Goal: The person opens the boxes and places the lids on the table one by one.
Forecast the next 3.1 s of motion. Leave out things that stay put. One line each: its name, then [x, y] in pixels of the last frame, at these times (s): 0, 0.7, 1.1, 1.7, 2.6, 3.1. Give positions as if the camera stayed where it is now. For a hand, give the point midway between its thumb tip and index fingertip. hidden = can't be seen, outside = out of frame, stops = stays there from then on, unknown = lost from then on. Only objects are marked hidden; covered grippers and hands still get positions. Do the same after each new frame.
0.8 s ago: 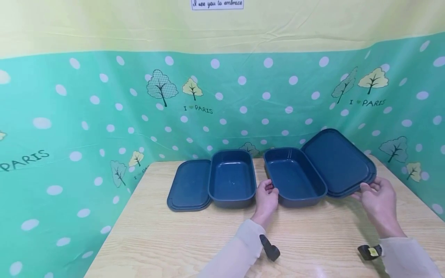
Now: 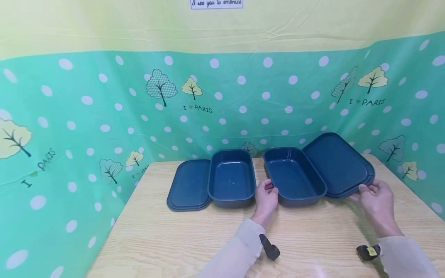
dark blue plastic lid: [338, 164] [340, 167] [341, 169] [342, 171] [342, 176] hidden
right hand: [367, 185] [367, 186] [370, 188] [375, 189] [376, 191] unknown

